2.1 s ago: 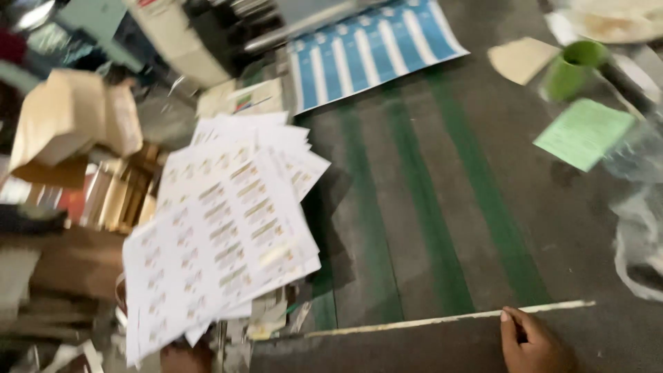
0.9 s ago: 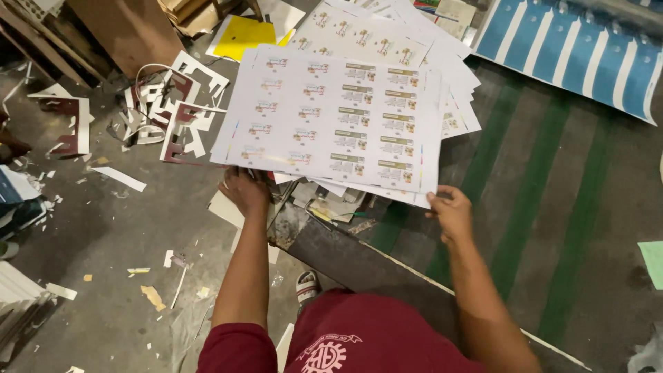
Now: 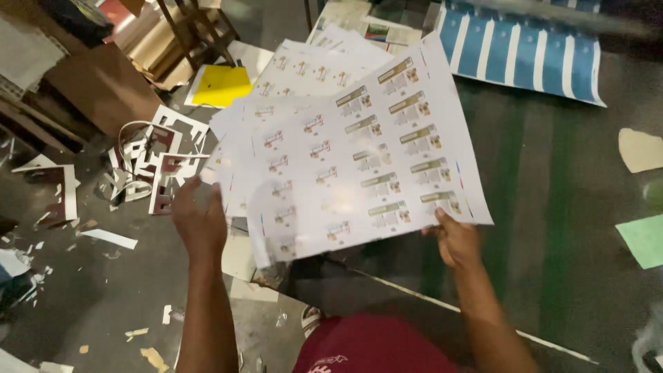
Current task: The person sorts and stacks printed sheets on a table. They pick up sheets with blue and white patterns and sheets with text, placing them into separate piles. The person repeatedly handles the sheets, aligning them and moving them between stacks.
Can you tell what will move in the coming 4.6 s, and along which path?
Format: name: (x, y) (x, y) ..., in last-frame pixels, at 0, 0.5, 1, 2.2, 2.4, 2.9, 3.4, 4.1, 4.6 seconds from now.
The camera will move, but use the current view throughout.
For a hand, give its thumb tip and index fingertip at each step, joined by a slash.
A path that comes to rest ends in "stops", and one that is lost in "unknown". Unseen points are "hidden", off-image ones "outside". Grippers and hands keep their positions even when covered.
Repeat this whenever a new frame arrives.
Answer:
white sheet printed with cards: (357, 161) (374, 197) (384, 210) (472, 196) (546, 196) (573, 174) (555, 176) (533, 181) (524, 185)
white sheet printed with cards: (238, 155) (238, 155) (238, 155) (238, 155) (238, 155) (318, 153) (311, 146) (316, 143) (307, 147)
left hand: (218, 186)/(201, 179) (462, 49)/(470, 35) (435, 93)/(426, 95) (343, 132)/(331, 125) (334, 125)/(333, 121) (387, 198)/(397, 170) (387, 158)/(388, 141) (389, 153)/(393, 139) (382, 161)/(383, 147)
right hand: (439, 209)/(439, 195) (464, 231)/(464, 212) (472, 249)/(475, 230) (525, 275)/(536, 259) (574, 288)/(587, 277) (595, 258)/(609, 249) (586, 246)/(595, 237) (565, 237)/(569, 231) (544, 241)/(547, 233)

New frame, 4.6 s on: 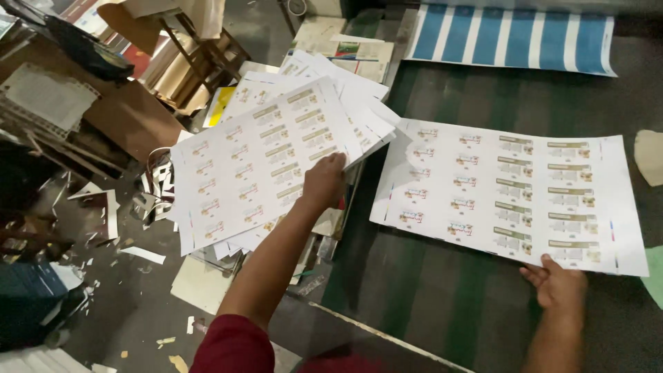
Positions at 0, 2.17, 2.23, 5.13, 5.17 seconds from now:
white sheet printed with cards: (508, 194) (493, 99) stops
left hand: (341, 173)/(343, 159) (221, 324)/(204, 316) (218, 312)/(201, 304) (221, 229)/(209, 227) (221, 229)/(208, 227)
right hand: (544, 257)/(551, 246) (539, 181)/(532, 189) (535, 188)/(529, 193) unknown

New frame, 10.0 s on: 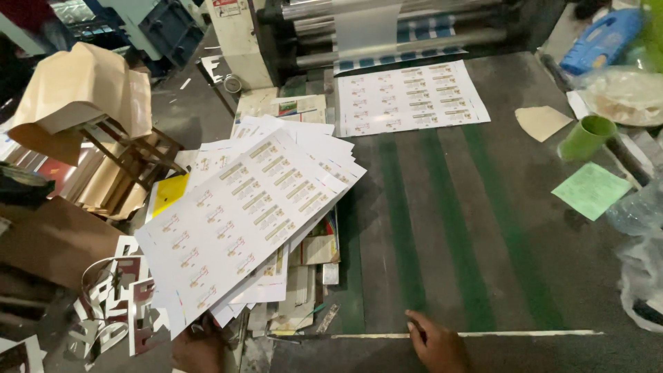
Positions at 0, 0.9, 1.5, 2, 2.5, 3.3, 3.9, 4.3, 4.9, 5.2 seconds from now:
left hand: (207, 314)/(190, 310) (204, 308)/(190, 312) (204, 308)/(187, 309) (203, 312)/(192, 313) (204, 310)/(192, 312) (207, 306)/(186, 307) (208, 313)/(194, 323) (208, 316)/(198, 325) (205, 311)/(189, 314) (178, 336)/(167, 327)
right hand: (411, 325)/(408, 310) (421, 309)/(421, 298) (426, 309)/(425, 303) (424, 309)/(422, 303) (435, 303)/(434, 302) (422, 308)/(420, 302) (387, 252)/(386, 245) (366, 182)/(359, 190) (331, 187)/(340, 183) (340, 197)/(341, 183)

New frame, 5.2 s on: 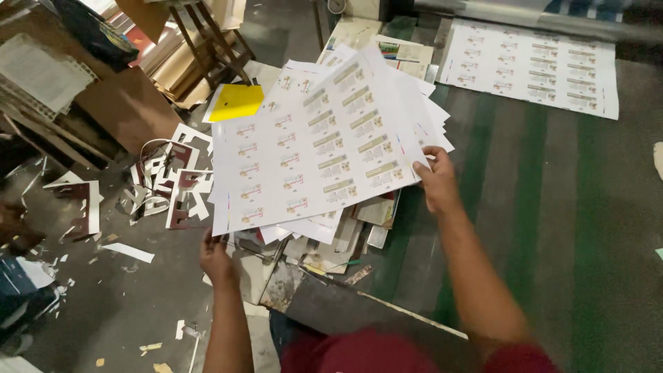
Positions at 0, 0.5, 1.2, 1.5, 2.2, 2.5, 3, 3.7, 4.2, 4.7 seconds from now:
white sheet printed with cards: (316, 150) (339, 220) (302, 238) (323, 239) (315, 193) (307, 173) (311, 182) (312, 180) (348, 179) (372, 153)
left hand: (220, 238)/(213, 227) (152, 114)/(183, 107) (155, 221)/(192, 199) (201, 263)/(224, 251) (272, 188)/(268, 161) (301, 189)/(269, 169) (291, 195)/(263, 171) (244, 214)/(210, 209) (344, 258)/(333, 212) (318, 164)/(325, 148)
right hand: (415, 165)/(420, 151) (494, 186)/(497, 183) (430, 178)/(426, 168) (425, 227)/(424, 220) (372, 167)/(362, 141) (332, 194)/(334, 164) (337, 189)/(341, 157) (393, 202)/(414, 168) (422, 209)/(421, 201) (419, 228)/(419, 209)

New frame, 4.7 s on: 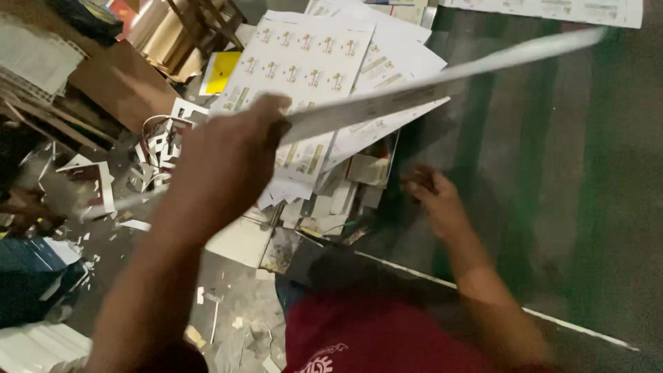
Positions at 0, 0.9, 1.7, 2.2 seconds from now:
white sheet printed with cards: (342, 112) (371, 130) (379, 137) (396, 179)
left hand: (281, 131)/(288, 112) (286, 50)/(279, 31) (317, 57)/(322, 78) (373, 174)/(367, 134)
right hand: (413, 185)/(415, 165) (419, 205)/(411, 205) (437, 190)/(437, 180) (439, 199)/(434, 181)

